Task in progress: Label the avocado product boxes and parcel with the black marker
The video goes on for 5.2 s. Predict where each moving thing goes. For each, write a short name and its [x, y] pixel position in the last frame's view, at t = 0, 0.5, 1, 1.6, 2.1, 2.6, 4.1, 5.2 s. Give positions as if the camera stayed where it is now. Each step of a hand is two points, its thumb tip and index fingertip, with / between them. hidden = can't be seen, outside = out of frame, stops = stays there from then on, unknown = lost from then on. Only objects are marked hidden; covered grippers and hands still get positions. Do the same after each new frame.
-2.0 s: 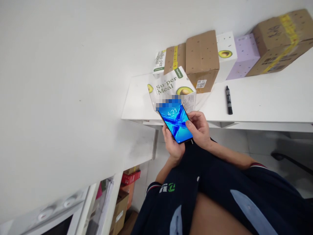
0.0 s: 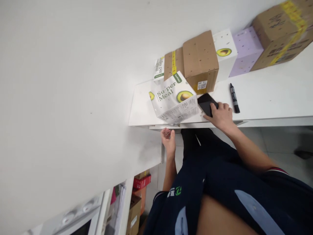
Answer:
large white Super Meal avocado box: [173, 98] [170, 105] [180, 107] [203, 92] [241, 58] [279, 25] stops
small white Super Meal avocado box: [159, 68] [159, 68] [159, 68] [159, 68] [159, 68] [159, 67] [181, 110] [180, 111]
left hand: [173, 130]/[167, 128] [164, 125]/[163, 119] [159, 129]/[167, 120] [167, 126]/[170, 120] [160, 104]/[159, 102] [164, 87]/[160, 73] [170, 119]/[160, 107] [169, 124]/[165, 120]
right hand: [201, 113]/[208, 103] [185, 126]/[181, 105] [201, 130]/[199, 98] [244, 101]/[214, 90] unknown

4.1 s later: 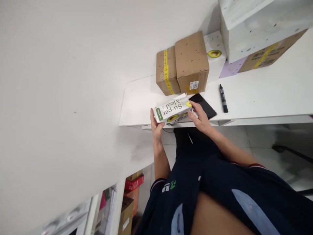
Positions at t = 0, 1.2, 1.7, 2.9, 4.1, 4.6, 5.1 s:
small white Super Meal avocado box: [172, 110] [172, 111] [171, 111] [171, 111] [174, 107] [172, 107] [171, 102]
left hand: [162, 119]/[152, 107] [161, 124]/[158, 120] [164, 126]/[160, 120] [162, 126]/[160, 124] [185, 111]/[179, 106] [177, 111]/[166, 108] [166, 105]/[160, 97]
right hand: [189, 112]/[187, 102] [190, 114]/[187, 114] [189, 116]/[187, 110] [195, 111]/[195, 107] [193, 112]/[189, 121] [213, 102]/[211, 108] [222, 100]/[220, 105]

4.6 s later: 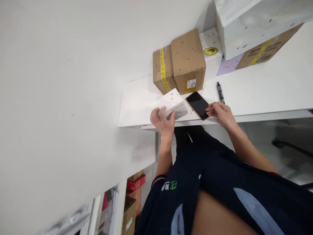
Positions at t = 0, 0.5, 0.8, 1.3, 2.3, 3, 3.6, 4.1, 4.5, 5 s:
black marker: [221, 93] [221, 93] [221, 93] [221, 94] [176, 98] [170, 102] [170, 102] [213, 99] [210, 98] [210, 98]
left hand: [176, 110]/[165, 107] [164, 104]/[158, 96] [162, 101]/[156, 93] [166, 108]/[164, 105] [184, 118]/[174, 109] [184, 118]/[172, 111] [184, 118]/[173, 111] [178, 117]/[169, 108] [171, 121]/[167, 117] [171, 127]/[175, 125]
right hand: [211, 100]/[210, 106] [221, 97]/[219, 103] [222, 96]/[219, 102] [217, 100]/[220, 94] [173, 96]/[173, 97] [169, 104]/[169, 104] [171, 102]/[172, 102] [217, 97]/[210, 92] [206, 103]/[203, 92] [193, 111]/[201, 94]

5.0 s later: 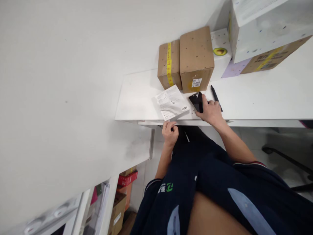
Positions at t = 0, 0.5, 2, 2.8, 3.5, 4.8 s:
black smartphone: [198, 102] [182, 111] [175, 113] [175, 114] [174, 115] [199, 107]
left hand: [172, 125]/[176, 124] [175, 118]/[183, 111] [164, 117]/[174, 111] [164, 117]/[171, 111] [163, 117]/[170, 110] [174, 123]/[162, 118]
right hand: [195, 111]/[205, 95] [181, 122]/[190, 100] [180, 114]/[182, 110] [179, 116]/[182, 110] [177, 117]/[180, 110] [197, 117]/[204, 104]

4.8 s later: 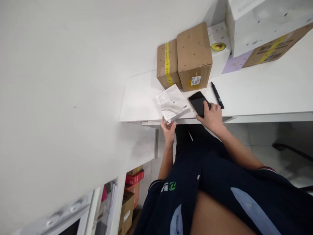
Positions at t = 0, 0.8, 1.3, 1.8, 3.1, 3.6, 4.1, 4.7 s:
small white Super Meal avocado box: [173, 103] [158, 109] hidden hidden [120, 80] stops
small brown parcel with yellow tape: [168, 64] [168, 64] [168, 64] [168, 64] [161, 106] [167, 111] [170, 110] [167, 114]
left hand: [175, 122]/[164, 118] [146, 120]/[146, 119] unknown
right hand: [198, 115]/[205, 101] [173, 129]/[170, 123] [183, 131]/[179, 128] [185, 132]/[182, 129] [187, 127]/[184, 122] [206, 110]/[206, 104] [199, 106]/[198, 101] [192, 107]/[188, 99]

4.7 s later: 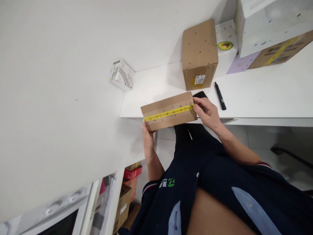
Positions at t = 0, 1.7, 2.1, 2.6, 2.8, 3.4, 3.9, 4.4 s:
black marker: [220, 96] [220, 96] [220, 96] [219, 93] [218, 91] [218, 93] [187, 95] [184, 96]
small brown parcel with yellow tape: [169, 112] [172, 105] [169, 109] [170, 105] [170, 103] [169, 101] stops
left hand: [141, 123]/[148, 116] [162, 124]/[148, 115] [153, 121]/[140, 113] [159, 118]/[149, 109] [161, 116]/[151, 108] [171, 112]/[166, 106] stops
right hand: [194, 106]/[190, 98] [189, 113]/[193, 97] [190, 109]/[192, 90] [208, 94]/[212, 84] [213, 96]/[216, 88] [202, 92]/[207, 88] [174, 95]/[173, 98] [172, 98]/[173, 100]

